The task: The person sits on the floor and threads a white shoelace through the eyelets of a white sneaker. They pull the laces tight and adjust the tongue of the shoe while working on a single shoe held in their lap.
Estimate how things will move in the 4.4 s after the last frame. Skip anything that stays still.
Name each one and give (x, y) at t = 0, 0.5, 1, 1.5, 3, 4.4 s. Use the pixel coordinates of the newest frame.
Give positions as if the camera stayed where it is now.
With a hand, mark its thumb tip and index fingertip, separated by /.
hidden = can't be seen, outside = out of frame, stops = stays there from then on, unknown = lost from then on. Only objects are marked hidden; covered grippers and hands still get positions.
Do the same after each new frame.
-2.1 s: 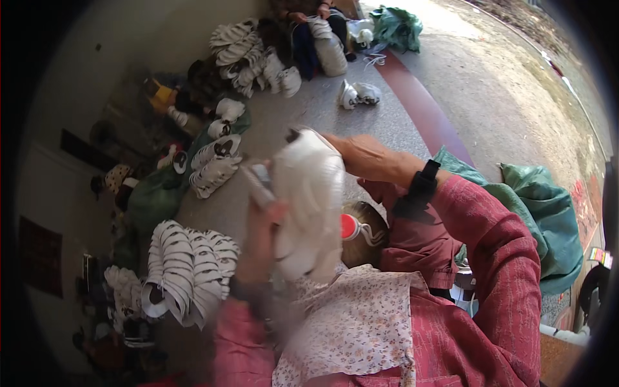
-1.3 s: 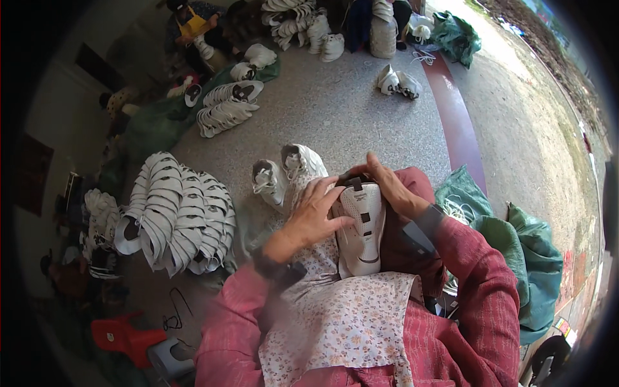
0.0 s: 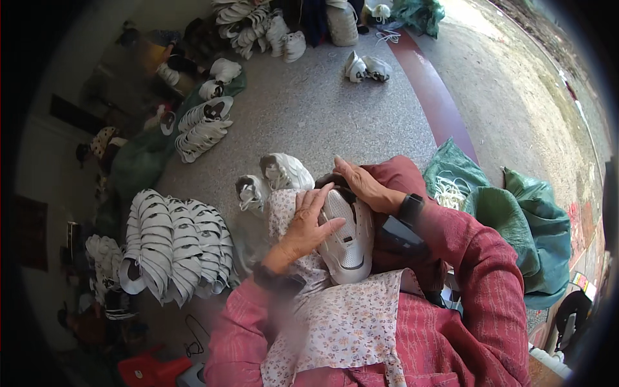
white sneaker upper: (345, 230) (349, 233) (352, 235) (369, 239) (345, 262) hidden
white sneaker upper: hidden hidden hidden hidden (318, 179) (348, 229)
left hand: (343, 227)/(332, 183) (334, 210)/(313, 185) (343, 251)/(317, 191) (350, 224)/(350, 179) (251, 139)/(300, 131) (335, 222)/(325, 181)
right hand: (338, 166)/(333, 173) (338, 164)/(335, 181) (329, 169)/(328, 178) (534, 255)/(521, 250) (383, 156)/(379, 144) (348, 180)/(339, 168)

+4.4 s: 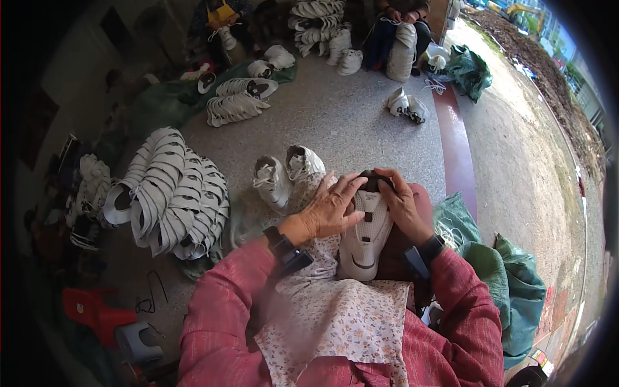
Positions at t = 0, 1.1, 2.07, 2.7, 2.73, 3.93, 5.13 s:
white shoelace: hidden hidden (459, 233) (336, 205) (334, 208) (359, 260) (362, 262)
left hand: (358, 217)/(362, 178) (375, 216)/(379, 189) (453, 259)/(459, 242) (175, 205)/(180, 207) (170, 204)/(174, 202) (366, 189)/(356, 167) (364, 174)/(370, 165)
right hand: (379, 185)/(375, 172) (452, 277)/(453, 266) (482, 212)/(464, 216) (493, 199)/(493, 204) (494, 202)/(494, 209) (378, 183)/(382, 179) (387, 175)/(388, 168)

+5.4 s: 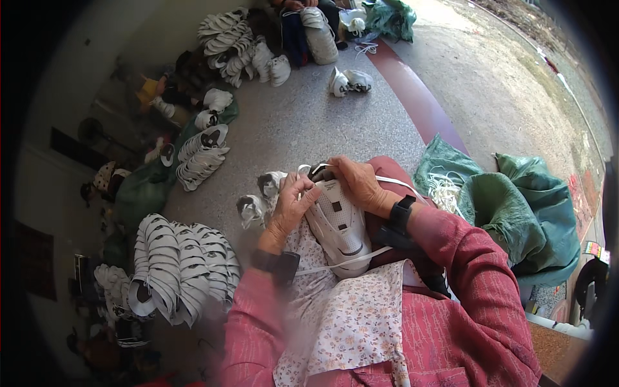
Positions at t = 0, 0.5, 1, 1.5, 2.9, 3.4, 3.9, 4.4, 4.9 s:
left hand: (321, 190)/(315, 189) (319, 198)/(322, 192) (315, 189)/(315, 175) (339, 222)/(340, 215) (339, 231)/(339, 227) stops
right hand: (333, 171)/(330, 163) (330, 173)/(329, 165) (342, 154)/(342, 152) (364, 224)/(359, 220) (361, 233)/(356, 225) (361, 233)/(359, 227) (360, 232)/(358, 227) (360, 228)/(358, 223) (357, 227)/(356, 222)

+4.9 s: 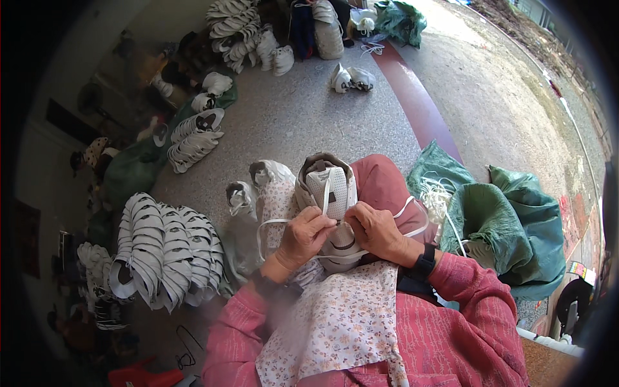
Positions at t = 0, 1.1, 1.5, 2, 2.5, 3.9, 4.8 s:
white shoelace: (340, 255) (339, 256) (338, 256) (337, 255) (317, 220) (328, 219) (340, 218)
left hand: (332, 227)/(333, 222) (333, 230)/(331, 219) (330, 231)/(326, 217) (326, 227)/(325, 220) (253, 220)/(253, 217) (150, 293)/(157, 297) (332, 201)/(337, 197)
right hand: (351, 221)/(351, 217) (347, 224)/(344, 215) (351, 228)/(346, 219) (347, 225)/(341, 216) (352, 221)/(350, 207) (508, 191)/(505, 188) (358, 217)/(361, 215)

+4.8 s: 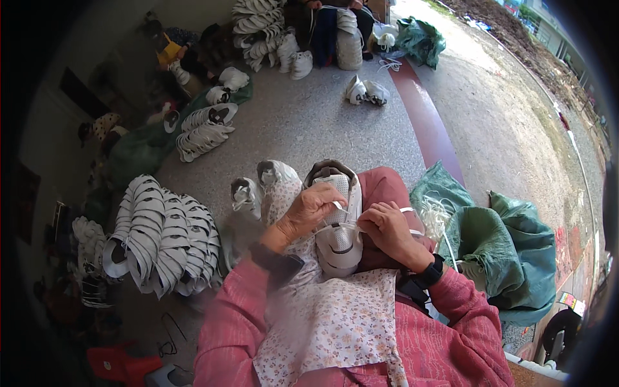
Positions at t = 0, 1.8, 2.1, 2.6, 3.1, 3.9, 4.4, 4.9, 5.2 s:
white shoelace: (344, 224) (348, 224) (330, 213) (310, 227) (347, 224) (356, 223) (354, 222) (345, 225) (338, 229)
left hand: (338, 207)/(344, 204) (346, 217)/(349, 212) (288, 179)/(292, 176) (203, 231)/(213, 229) (306, 226)/(307, 228) (323, 236)/(321, 235) (326, 230)/(321, 235) (324, 229)/(325, 214) (321, 232)/(319, 222)
right hand: (361, 225)/(364, 223) (356, 225)/(359, 215) (359, 222)/(359, 211) (348, 226)/(336, 213) (435, 183)/(423, 185) (457, 203)/(446, 198) (451, 205)/(442, 203) (361, 211)/(357, 207) (330, 222)/(328, 221)

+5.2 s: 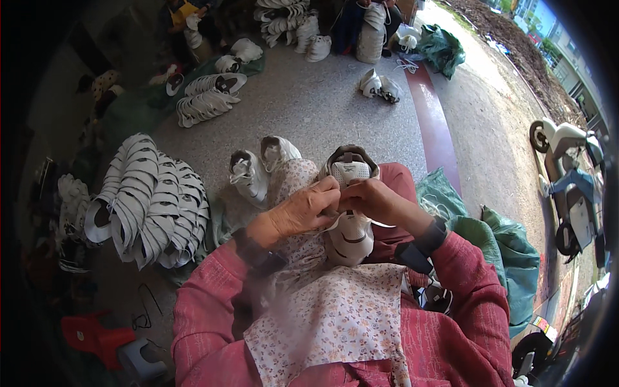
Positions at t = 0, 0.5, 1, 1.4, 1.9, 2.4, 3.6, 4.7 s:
white sneaker upper: (349, 206) (350, 207) (353, 208) (352, 206) (348, 211) (349, 210) (365, 218) (365, 218)
white shoelace: (352, 217) (352, 219) (365, 220) (368, 221) (364, 218) (353, 218) (378, 214) (370, 225)
left hand: (333, 217)/(334, 206) (335, 216)/(331, 210) (335, 216)/(333, 209) (336, 215)/(332, 208) (342, 212)/(333, 205) (335, 212)/(328, 209) (360, 199)/(356, 161) (362, 182)/(365, 181)
right hand: (345, 208)/(342, 207) (349, 210)/(344, 210) (348, 214)/(345, 213) (342, 205)/(341, 203) (339, 212)/(341, 210) (341, 206)/(340, 204) (377, 158)/(372, 156) (374, 182)/(374, 173)

